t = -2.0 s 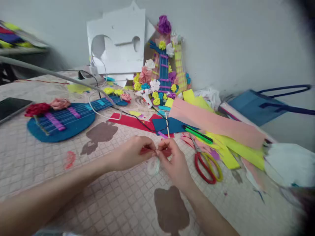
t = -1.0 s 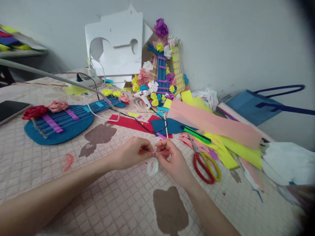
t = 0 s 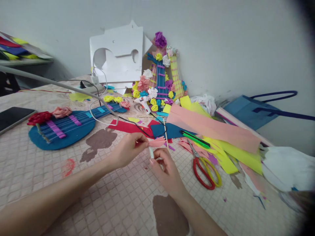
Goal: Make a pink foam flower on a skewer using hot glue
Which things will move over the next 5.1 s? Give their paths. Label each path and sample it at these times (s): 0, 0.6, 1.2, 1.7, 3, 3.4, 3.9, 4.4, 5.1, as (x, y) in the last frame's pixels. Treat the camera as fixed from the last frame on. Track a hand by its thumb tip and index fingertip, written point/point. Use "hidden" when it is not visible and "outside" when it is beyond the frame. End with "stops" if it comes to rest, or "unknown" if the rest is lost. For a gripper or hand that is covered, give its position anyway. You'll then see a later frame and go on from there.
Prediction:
pleated pink paper bundle: (150, 144) (149, 143) (152, 154) (152, 157) (155, 156) (155, 156) (154, 157) (153, 160) (149, 147)
small spool of clear thread: (152, 153) (151, 154) (152, 163) (152, 167) (151, 167) (151, 168) (149, 169) (155, 171) (151, 155)
left hand: (148, 143)/(148, 147) (150, 141)/(144, 147) (152, 153)/(147, 157) (154, 153)/(155, 154) (152, 155)/(153, 157) (152, 156)/(155, 158) (149, 157)/(154, 160) (153, 159)/(154, 162) (147, 146)/(148, 150)
right hand: (153, 160)/(152, 163) (152, 161)/(151, 160) (159, 156)/(151, 155) (161, 158)/(153, 159) (159, 158)/(158, 159) (160, 157)/(159, 158) (159, 157)/(157, 158) (158, 159)/(156, 160) (154, 164)/(152, 160)

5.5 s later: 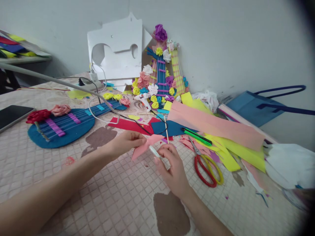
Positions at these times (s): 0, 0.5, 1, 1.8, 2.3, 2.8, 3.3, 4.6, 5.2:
pleated pink paper bundle: (147, 142) (147, 142) (152, 155) (152, 159) (156, 157) (156, 155) (151, 143) (150, 145) (151, 140)
small spool of clear thread: (155, 152) (154, 153) (154, 166) (154, 173) (155, 167) (154, 166) (152, 153) (153, 155) (155, 156)
left hand: (148, 141)/(143, 148) (149, 139)/(142, 146) (154, 153)/(150, 158) (155, 160)/(155, 159) (156, 157)/(155, 158) (154, 154)/(153, 156) (152, 144)/(150, 149) (151, 148)/(151, 149) (147, 141)/(149, 143)
right hand: (157, 158)/(156, 160) (156, 160)/(156, 158) (156, 154)/(160, 138) (159, 158)/(154, 157) (159, 157)/(157, 159) (160, 156)/(159, 158) (157, 159)/(154, 156) (155, 159)/(155, 162) (153, 161)/(155, 159)

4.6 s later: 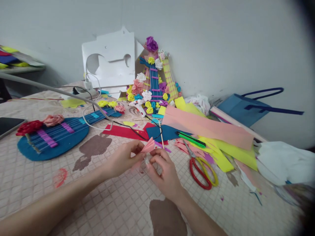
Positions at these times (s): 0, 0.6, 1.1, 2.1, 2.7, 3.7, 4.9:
pleated pink paper bundle: (145, 151) (147, 147) (148, 143) (151, 139) (154, 144) (149, 147) (148, 150)
small spool of clear thread: (147, 161) (149, 162) hidden hidden hidden (156, 162) (160, 156)
red and yellow scissors: (200, 168) (200, 168) (200, 168) (195, 174) (189, 167) (189, 166) (208, 180)
left hand: (146, 154)/(146, 155) (142, 147)/(143, 149) (143, 145)/(144, 144) (149, 141)/(149, 138) (149, 147)/(153, 140) (149, 151)/(149, 146) (160, 159)/(155, 159)
right hand: (150, 165)/(150, 168) (148, 167)/(149, 165) (174, 163)/(174, 160) (194, 179)/(194, 167) (185, 170)/(183, 156) (186, 167)/(190, 163) (163, 157)/(163, 156)

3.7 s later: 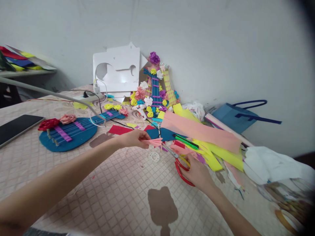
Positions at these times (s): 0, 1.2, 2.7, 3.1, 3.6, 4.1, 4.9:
pleated pink paper bundle: (150, 142) (150, 144) (150, 144) (150, 144) (142, 142) (142, 141) (155, 153)
small spool of clear thread: (155, 157) (158, 152) (162, 148) (167, 143) (209, 152) (208, 153) (207, 155)
left hand: (149, 148)/(149, 144) (158, 154)/(154, 155) (154, 151)/(154, 144) (159, 148)/(160, 143) (145, 138)/(144, 136) (143, 144)/(140, 145) (158, 151)/(151, 155)
right hand: (180, 164)/(184, 161) (160, 153)/(161, 152) (167, 149)/(165, 151) (167, 150)/(168, 147) (205, 149)/(209, 150) (188, 144)/(186, 145) (160, 151)/(158, 156)

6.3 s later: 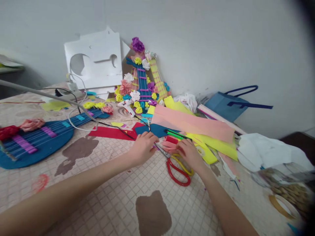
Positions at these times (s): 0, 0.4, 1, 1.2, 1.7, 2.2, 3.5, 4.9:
red and yellow scissors: (176, 167) (176, 167) (176, 167) (176, 167) (176, 167) (177, 165) (189, 159) (183, 156)
pink paper scraps: (171, 146) (175, 148) (176, 148) (175, 147) (176, 147) (178, 146) (177, 147) (172, 147)
left hand: (154, 147)/(157, 144) (171, 149)/(172, 149) (170, 150)/(172, 152) (169, 150)/(171, 151) (175, 151)/(172, 151) (176, 144)/(173, 141) (173, 142)/(171, 138) (170, 157)/(170, 151)
right hand: (178, 148)/(177, 150) (178, 149)/(176, 151) (176, 152)/(174, 153) (178, 152)/(176, 154) (179, 152)/(178, 153) (178, 167)/(179, 159) (188, 160)/(194, 157) (184, 158)/(188, 154)

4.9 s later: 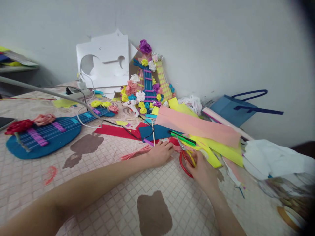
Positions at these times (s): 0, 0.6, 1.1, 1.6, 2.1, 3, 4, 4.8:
red and yellow scissors: (187, 159) (180, 163) (183, 163) stops
left hand: (173, 159)/(173, 152) (139, 139)/(141, 139) (134, 153)/(135, 156) (135, 156)/(137, 156) (136, 154)/(134, 156) (138, 149)/(139, 154) (139, 153)/(138, 158) (135, 158)/(137, 159)
right hand: (188, 161)/(192, 157) (178, 157)/(178, 156) (143, 153)/(138, 153) (146, 156)/(145, 159) (145, 152)/(146, 151) (147, 151)/(143, 149) (146, 153)/(142, 154) (143, 155)/(142, 157)

